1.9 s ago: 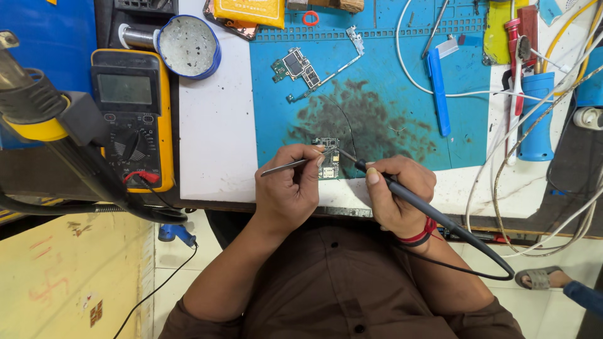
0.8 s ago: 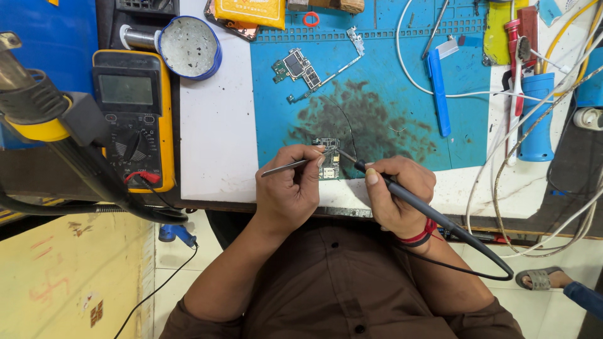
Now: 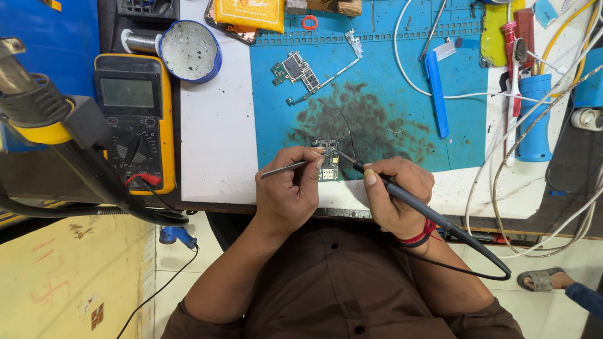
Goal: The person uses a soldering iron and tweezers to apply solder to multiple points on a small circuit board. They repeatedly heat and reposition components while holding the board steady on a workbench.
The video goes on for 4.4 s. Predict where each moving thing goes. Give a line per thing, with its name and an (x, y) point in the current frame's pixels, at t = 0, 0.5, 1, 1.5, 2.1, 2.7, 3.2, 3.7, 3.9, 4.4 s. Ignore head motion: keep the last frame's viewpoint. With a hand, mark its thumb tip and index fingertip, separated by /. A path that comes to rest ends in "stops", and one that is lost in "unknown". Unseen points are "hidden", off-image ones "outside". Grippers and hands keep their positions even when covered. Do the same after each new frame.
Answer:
black soldering iron: (398, 191) (399, 210) (395, 222) (421, 244) (361, 241) (374, 338) (384, 260) (304, 168) (314, 153) (359, 169)
metal tweezers: (293, 167) (296, 184) (292, 195) (316, 219) (261, 211) (276, 175) (268, 163) (222, 164) (227, 159) (254, 148)
small rectangular circuit board: (327, 160) (329, 178) (326, 189) (350, 213) (291, 207) (304, 173) (296, 162) (285, 160) (297, 141) (297, 139)
left hand: (317, 160)/(311, 156) (320, 176)/(315, 171) (320, 189)/(314, 184) (340, 215)/(335, 211) (280, 207)/(275, 205) (297, 171)/(293, 167) (289, 160)/(284, 156) (241, 158)/(230, 151) (246, 153)/(236, 147) (280, 147)/(277, 143)
right hand: (368, 170)/(371, 172) (371, 187)/(373, 189) (370, 200)/(374, 202) (390, 225)/(393, 225) (340, 223)/(349, 205) (402, 335)/(362, 324) (384, 235)/(370, 253) (279, 175)/(290, 138) (279, 157)/(313, 121) (344, 159)/(356, 139)

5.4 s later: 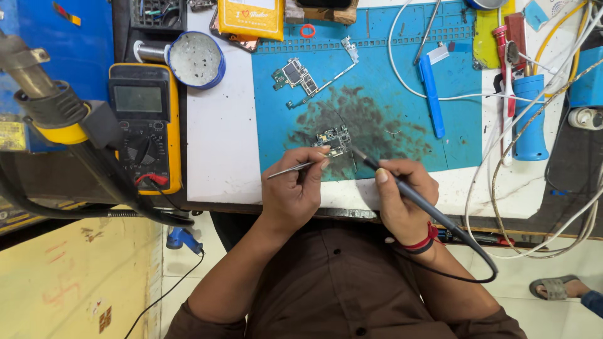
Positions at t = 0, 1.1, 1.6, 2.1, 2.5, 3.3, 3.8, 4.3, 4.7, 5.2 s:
black soldering iron: (404, 188) (390, 192) (390, 190) (390, 191) (394, 180) (390, 192) (394, 187) (392, 185) stops
metal tweezers: (299, 167) (308, 157) (307, 155) (306, 155) (305, 149) (298, 160) (304, 155) (304, 153) (305, 151) (305, 148)
small rectangular circuit board: (334, 142) (338, 132) (337, 130) (337, 131) (336, 126) (334, 132) (336, 129) (337, 127) stops
left hand: (324, 159)/(318, 155) (331, 150)/(325, 148) (331, 148)/(324, 145) (331, 150)/(323, 145) (328, 145)/(322, 141) (322, 153)/(316, 149) (327, 147)/(320, 144) (328, 145)/(320, 142) stops
right hand: (380, 171)/(383, 164) (366, 171)/(378, 173) (366, 169)/(376, 169) (365, 169)/(375, 170) (373, 163)/(380, 160) (367, 172)/(373, 171) (372, 167)/(377, 167) (369, 164)/(375, 163) stops

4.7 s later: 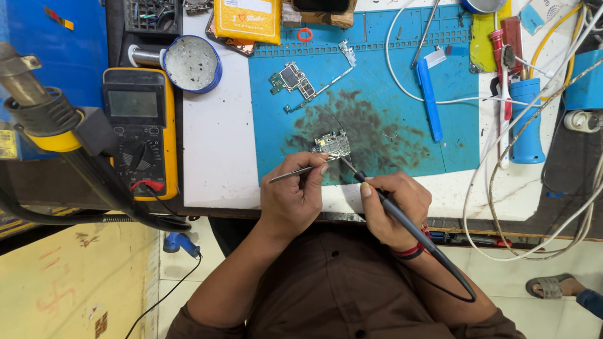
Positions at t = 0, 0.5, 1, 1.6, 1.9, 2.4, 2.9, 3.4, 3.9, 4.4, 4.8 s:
right hand: (365, 182)/(371, 181) (365, 180)/(371, 180) (364, 179)/(370, 179) (366, 176)/(378, 168) (368, 179)/(375, 176) (363, 179)/(372, 179) (364, 179)/(372, 180) (364, 178)/(372, 180) (363, 178)/(373, 179) stops

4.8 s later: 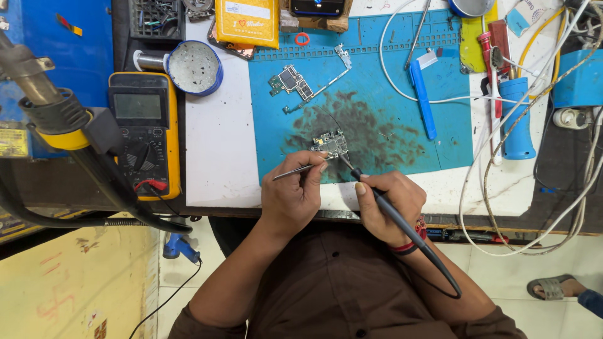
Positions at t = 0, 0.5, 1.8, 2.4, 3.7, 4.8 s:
black soldering iron: (382, 202) (383, 201) (379, 202) (368, 180) (403, 199) (396, 196)
metal tweezers: (301, 169) (304, 170) (302, 169) (276, 154) (304, 165) (304, 165)
small rectangular circuit board: (330, 144) (331, 145) (332, 145) (326, 137) (334, 160) (336, 159)
left hand: (323, 162)/(315, 158) (324, 162)/(316, 158) (324, 162)/(317, 160) (303, 148)/(295, 142) (325, 160)/(321, 155) (328, 160)/(325, 157)
right hand: (358, 182)/(367, 181) (359, 184)/(367, 181) (355, 184)/(364, 180) (341, 166)/(359, 141) (375, 173)/(377, 174) (371, 175)/(372, 173)

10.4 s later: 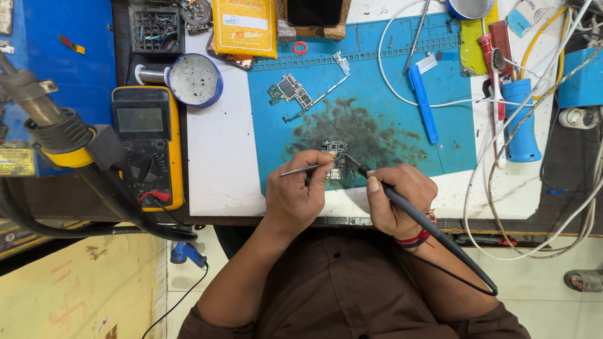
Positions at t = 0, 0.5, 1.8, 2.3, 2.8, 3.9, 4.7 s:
black soldering iron: (398, 199) (368, 174) (373, 152) (375, 156) (376, 161) (396, 183) (396, 206)
metal tweezers: (307, 168) (286, 155) hidden hidden hidden (295, 171) (313, 177)
small rectangular circuit board: (334, 160) (331, 151) (341, 141) (342, 143) (342, 145) (336, 149) (338, 152)
left hand: (329, 163)/(325, 159) (312, 151)/(307, 141) unknown
right hand: (375, 176)/(377, 177) (354, 163)/(352, 146) (340, 154)/(361, 124) (341, 155)/(362, 127) (343, 158)/(363, 129) (376, 164)/(389, 149) (369, 183)/(376, 183)

